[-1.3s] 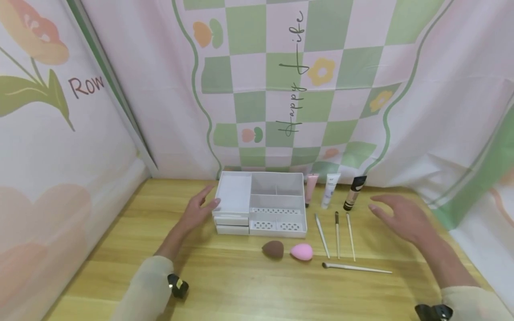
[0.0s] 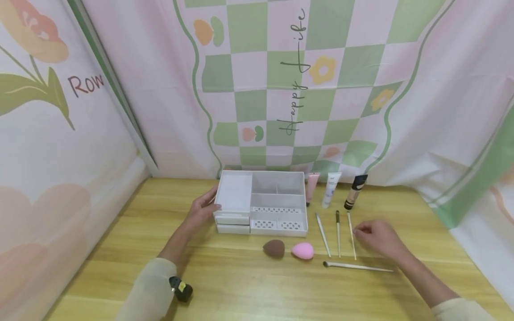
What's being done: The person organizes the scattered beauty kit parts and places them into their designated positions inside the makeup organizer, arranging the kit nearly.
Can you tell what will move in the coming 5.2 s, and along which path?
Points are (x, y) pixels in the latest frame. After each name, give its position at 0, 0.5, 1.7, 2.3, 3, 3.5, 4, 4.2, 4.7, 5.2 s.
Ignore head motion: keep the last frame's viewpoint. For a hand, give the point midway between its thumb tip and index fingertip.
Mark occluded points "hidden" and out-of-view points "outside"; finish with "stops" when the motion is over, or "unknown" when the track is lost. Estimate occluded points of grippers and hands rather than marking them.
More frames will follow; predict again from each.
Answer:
thin white makeup brush: (352, 235) (352, 236) (352, 236) (352, 235) (354, 235) (354, 235) (352, 233) (350, 232) (344, 229) (333, 225)
right hand: (364, 233) (364, 245) (364, 247) (366, 248) (366, 246) (367, 243) (366, 240) (364, 238) (358, 236) (348, 233)

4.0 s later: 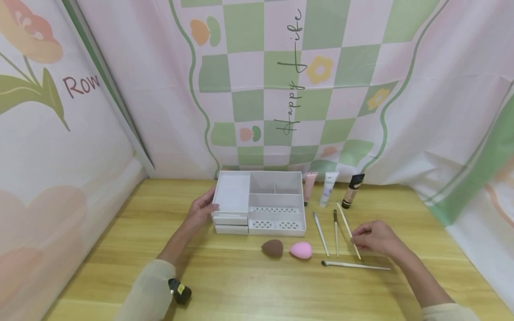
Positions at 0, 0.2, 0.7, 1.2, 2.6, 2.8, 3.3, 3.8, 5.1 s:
thin white makeup brush: (349, 232) (348, 230) (342, 228) (331, 224) (301, 210) (297, 207) (286, 203) (271, 199) (239, 189)
right hand: (363, 238) (362, 237) (356, 234) (346, 231) (313, 217) (309, 215) (297, 211) (281, 206) (249, 195)

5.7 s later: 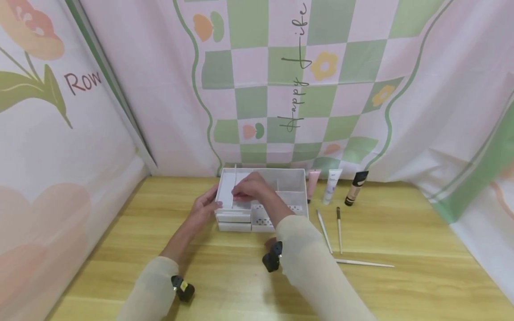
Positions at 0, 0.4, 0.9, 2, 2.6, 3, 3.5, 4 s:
right hand: (244, 193) (243, 196) (244, 196) (245, 197) (244, 193) (255, 194) (275, 196) (296, 200)

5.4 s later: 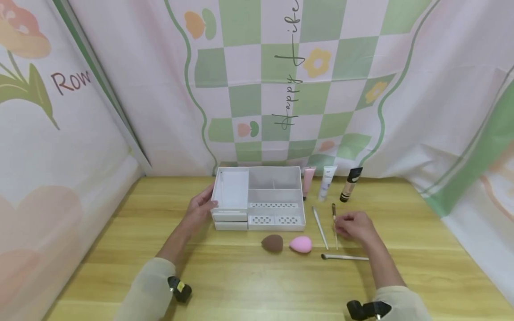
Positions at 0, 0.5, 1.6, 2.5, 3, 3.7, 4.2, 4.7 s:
white makeup brush with dark tip: (336, 226) (336, 228) (339, 229) (339, 227) (335, 224) (328, 217) (324, 214) (311, 209)
right hand: (347, 221) (345, 231) (347, 234) (347, 229) (345, 225) (335, 218) (329, 215) (319, 209)

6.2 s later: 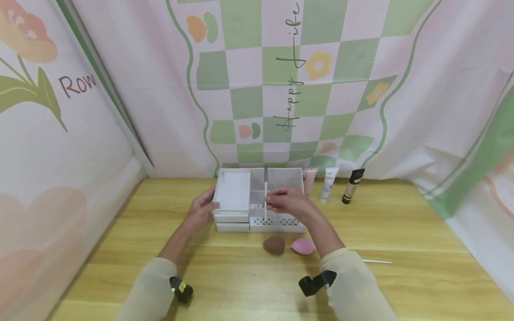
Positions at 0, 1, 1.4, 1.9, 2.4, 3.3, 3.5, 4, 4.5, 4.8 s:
white makeup brush with dark tip: (266, 194) (244, 187) (240, 185) (234, 187) (234, 188) (232, 190) (227, 191) stops
right hand: (277, 198) (255, 192) (250, 189) (245, 192) (246, 193) (247, 193) (247, 193) (250, 190) (255, 189) (260, 189)

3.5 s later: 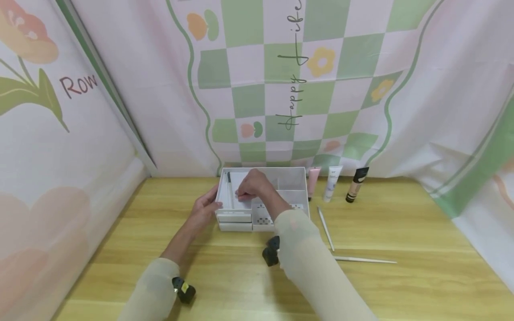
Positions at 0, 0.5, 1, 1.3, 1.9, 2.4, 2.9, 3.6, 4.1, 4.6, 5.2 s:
right hand: (250, 193) (253, 190) (257, 189) (262, 189) (284, 193) (309, 198) (330, 209) (339, 230) (337, 235) stops

